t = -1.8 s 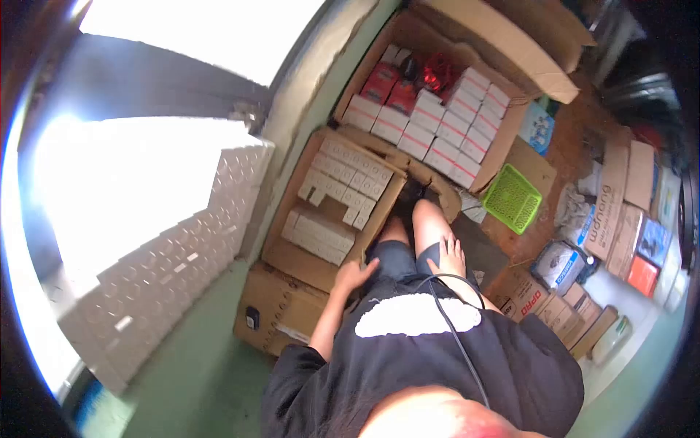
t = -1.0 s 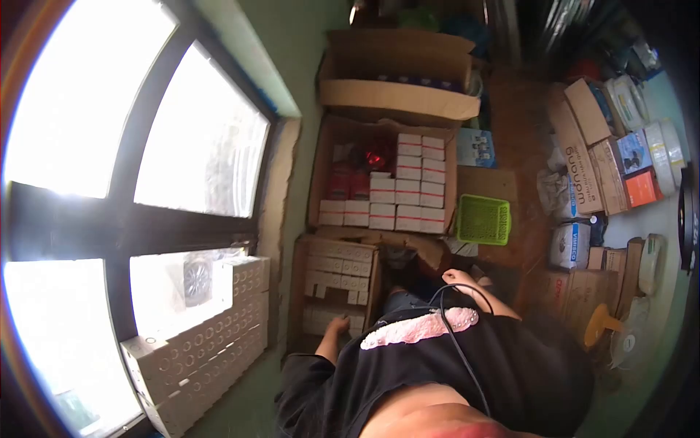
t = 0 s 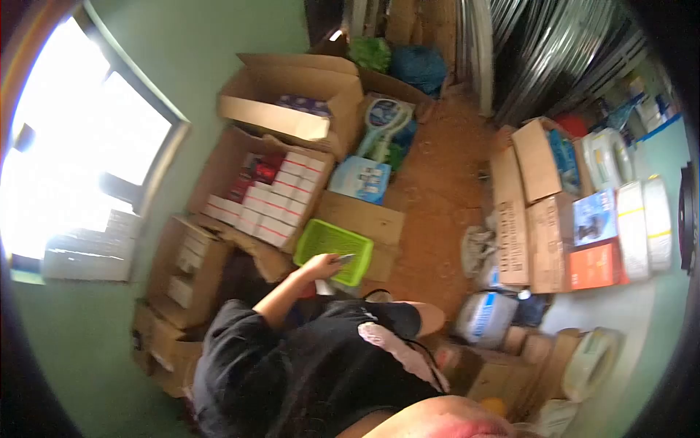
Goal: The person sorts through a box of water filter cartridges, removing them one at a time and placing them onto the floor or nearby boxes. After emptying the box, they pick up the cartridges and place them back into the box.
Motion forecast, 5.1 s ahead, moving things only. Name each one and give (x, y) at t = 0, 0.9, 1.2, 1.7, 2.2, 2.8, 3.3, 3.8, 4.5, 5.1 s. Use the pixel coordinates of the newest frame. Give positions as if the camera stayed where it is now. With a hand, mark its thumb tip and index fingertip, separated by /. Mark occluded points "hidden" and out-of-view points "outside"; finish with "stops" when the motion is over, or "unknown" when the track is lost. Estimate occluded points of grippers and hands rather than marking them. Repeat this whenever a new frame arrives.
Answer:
grey-green cloth: (343, 260) (477, 149) (524, 154) (547, 142) (565, 133) (573, 182) (559, 165) (570, 178) (567, 212) (565, 231)
blue wrapped filter cartridge: hidden (556, 158) (556, 158) (556, 158) (556, 158) (556, 158) (559, 163) (558, 160) (589, 193) (575, 227)
left hand: (339, 267)/(337, 264) (481, 151)/(476, 148) (526, 150)/(519, 154) (532, 116)/(526, 118) (567, 130)/(565, 135) (563, 144)/(571, 148) (560, 149)/(564, 151) (563, 147)/(562, 149) (593, 180)/(594, 180) (587, 210)/(586, 211)
right hand: (444, 335)/(440, 337) (538, 214)/(535, 215) (567, 182)/(565, 184) (556, 175)/(553, 183) (565, 133)/(564, 140) (574, 180)/(569, 185) (562, 167)/(561, 170) (573, 181)/(569, 185) (572, 211)/(567, 215) (578, 238)/(566, 241)

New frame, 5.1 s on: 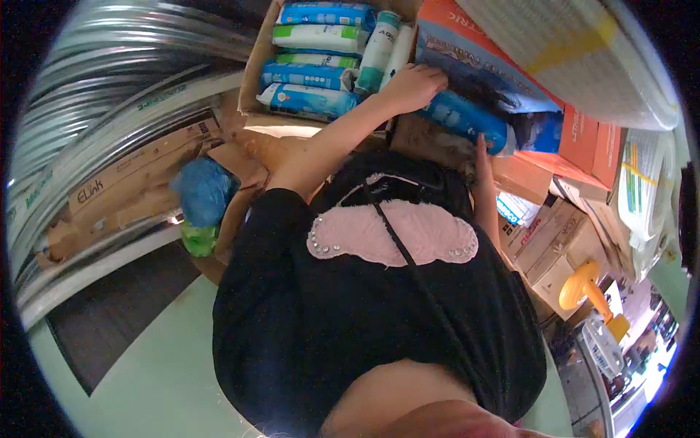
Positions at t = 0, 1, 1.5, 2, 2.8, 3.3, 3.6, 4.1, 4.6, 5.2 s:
grey-green cloth: (457, 150) (429, 136) (441, 146) (463, 181) (470, 187) (469, 191) (463, 184) (469, 186) (463, 181) (496, 170)
blue wrapped filter cartridge: (462, 118) (457, 102) (457, 102) (457, 102) (457, 102) (457, 102) (457, 102) (457, 102) (457, 102) hidden
blue wrapped filter cartridge: (311, 101) (312, 102) (305, 60) (416, 117) (448, 128) (457, 135) (441, 133) stops
blue wrapped filter cartridge: (307, 77) (307, 77) (307, 77) (307, 77) (307, 77) (307, 77) (307, 77) (303, 76) (304, 58) (456, 112)
left hand: (441, 90)/(442, 85) (330, 96)/(332, 92) (319, 80)/(293, 58) (403, 109)/(394, 99) (408, 121)/(397, 92) (401, 125)/(403, 115) (353, 85)/(352, 73) (342, 82)/(350, 67) (274, 52)/(237, 44) (388, 79)/(396, 84)
right hand: (484, 137)/(474, 138) (438, 113)/(446, 102) (432, 128)/(430, 132) (456, 176)/(457, 173) (471, 167)/(471, 174) (464, 170)/(469, 170) (444, 163)/(455, 158) (448, 155)/(448, 152) (438, 146)/(438, 135) (534, 146)/(511, 131)

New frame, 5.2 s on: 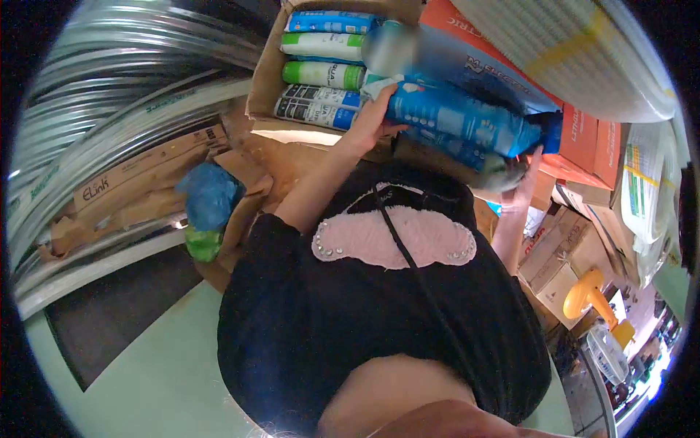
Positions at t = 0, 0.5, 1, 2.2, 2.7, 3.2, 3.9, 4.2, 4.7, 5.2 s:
grey-green cloth: (498, 173) hidden hidden (231, 177) (219, 144) (214, 140) (224, 142) (223, 143) (236, 139) (220, 135)
blue wrapped filter cartridge: (457, 115) (452, 122) (416, 118) hidden (421, 115) stops
black, white and blue filter cartridge: (315, 113) (315, 113) (315, 113) (315, 113) (315, 113) (315, 113) (315, 113) (315, 113) (317, 108) (302, 80)
left hand: (391, 84)/(399, 89) (406, 105)/(392, 89) (383, 114)/(364, 96) (230, 180)/(236, 177) (218, 147)/(227, 144) (214, 143)/(221, 138) (223, 146)/(229, 140) (222, 146)/(229, 139) (235, 145)/(238, 138) (220, 139)/(226, 134)
right hand: (535, 148)/(513, 135) (481, 163)/(514, 154) (464, 150)/(490, 137) (320, 119)/(314, 82) (314, 125)/(307, 83) (318, 121)/(311, 84) (319, 109)/(315, 95) (311, 109)/(318, 98) (323, 107)/(317, 96) (308, 99)/(308, 70)

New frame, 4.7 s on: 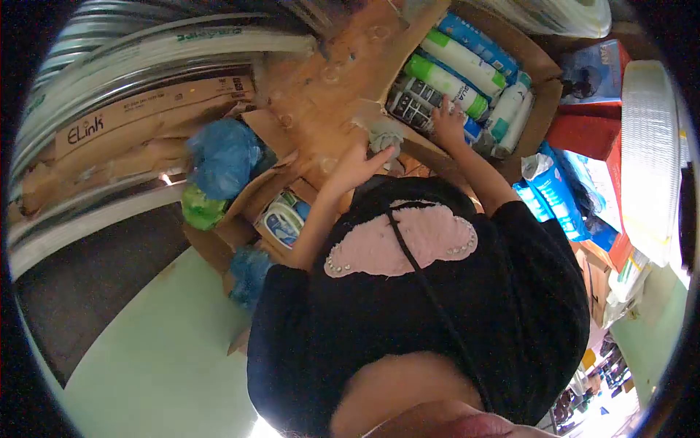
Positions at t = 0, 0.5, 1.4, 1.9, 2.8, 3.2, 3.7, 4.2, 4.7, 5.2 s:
grey-green cloth: (385, 139) (374, 128) (397, 111) (399, 108) (394, 109) (397, 106) (399, 108) (448, 109) (558, 192) (558, 194)
blue wrapped filter cartridge: (532, 206) (532, 206) (532, 206) (532, 206) (532, 206) (532, 206) (532, 206) (532, 206) (532, 206) (537, 228)
black, white and blue filter cartridge: (429, 118) (444, 93) (572, 182) stops
black, white and blue filter cartridge: (433, 99) (433, 99) (433, 99) (433, 99) (520, 150) (586, 198) (569, 192) (564, 193) (557, 204) (564, 211)
left hand: (391, 150)/(380, 136) (383, 138)/(376, 128) (398, 120)/(389, 110) (401, 119)/(392, 111) (396, 114)/(395, 108) (400, 112)/(395, 110) (405, 111)/(400, 108) (449, 122)/(438, 107) (546, 190)/(565, 183) (550, 197)/(569, 184)
right hand: (439, 122)/(438, 109) (449, 119)/(464, 92) (577, 207)/(596, 202) (478, 149)/(486, 133) (534, 176)/(554, 144) (585, 227)/(607, 207) (560, 199)/(585, 199) (556, 207)/(581, 207) (535, 244)/(549, 237) (530, 236)/(543, 224)

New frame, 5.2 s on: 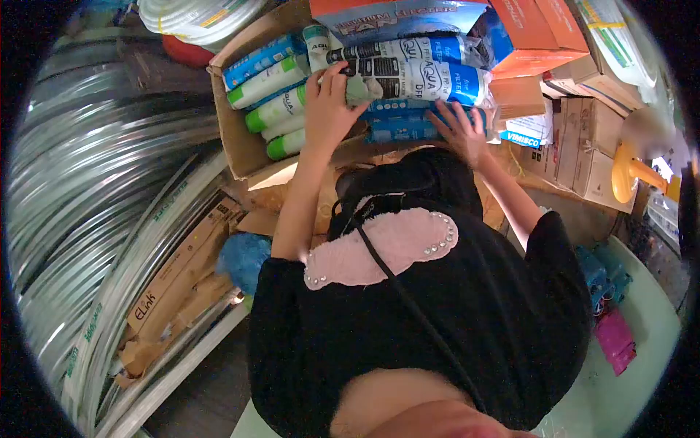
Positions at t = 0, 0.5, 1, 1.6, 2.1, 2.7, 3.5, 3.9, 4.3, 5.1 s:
grey-green cloth: (361, 90) (364, 94) (360, 97) (331, 118) (327, 129) (278, 146) (274, 104) (280, 101) (255, 112) (222, 97)
blue wrapped filter cartridge: (421, 128) (437, 138) (469, 134) (577, 120) (531, 93) (530, 89) (536, 90) stops
black, white and blue filter cartridge: (421, 81) (411, 81) (400, 71) (399, 84) stops
green and white filter cartridge: (280, 108) (280, 108) (280, 108) (280, 108) (280, 108) (280, 108) (280, 108) (284, 104) (268, 101) (531, 141)
left hand: (366, 101)/(347, 74) (356, 106)/(344, 80) (356, 109)/(343, 84) (345, 121)/(316, 104) (342, 132)/(313, 118) (283, 140)/(275, 140) (267, 99)/(274, 99) (266, 98)/(281, 102) (244, 108)/(259, 106) (223, 80)/(237, 68)
right hand: (438, 138)/(431, 115) (445, 141)/(433, 128) (480, 176)/(495, 127) (596, 103)/(586, 99) (522, 80)/(553, 106) (524, 94)/(529, 100) (493, 121)/(507, 121) (456, 69)/(475, 53) (370, 82)/(362, 63) (502, 146)/(510, 120)

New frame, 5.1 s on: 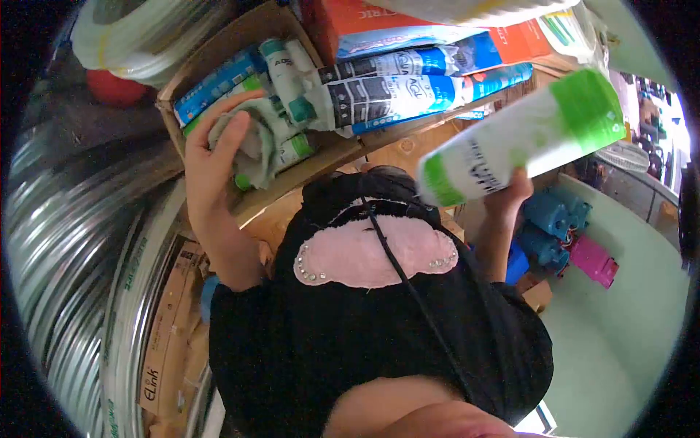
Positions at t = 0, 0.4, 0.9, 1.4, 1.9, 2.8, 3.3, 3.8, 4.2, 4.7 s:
grey-green cloth: (252, 140) (250, 140) (242, 169) (239, 182) (239, 187) hidden hidden hidden hidden hidden
green and white filter cartridge: (520, 139) (500, 126) (493, 107) (508, 78) stops
green and white filter cartridge: (282, 157) (282, 157) (282, 157) (282, 157) (282, 157) (273, 163) (273, 156) (399, 118) (403, 73) (417, 91)
left hand: (253, 118)/(261, 101) (239, 117)/(242, 108) (231, 151)/(226, 140) (224, 166)/(220, 155) (225, 173)/(222, 160) (272, 160)/(271, 149) (271, 177)/(262, 150) (367, 145)/(389, 78) (410, 87)/(423, 50) (404, 115)/(404, 75)
right hand: (514, 154)/(509, 129) (512, 113)/(499, 110) (495, 96)/(495, 97) (519, 68)/(511, 68) (537, 86)/(513, 72) (533, 113)/(517, 114) (534, 129)/(518, 124) (466, 112)/(432, 113) (461, 103)/(418, 92) (444, 107)/(417, 100)

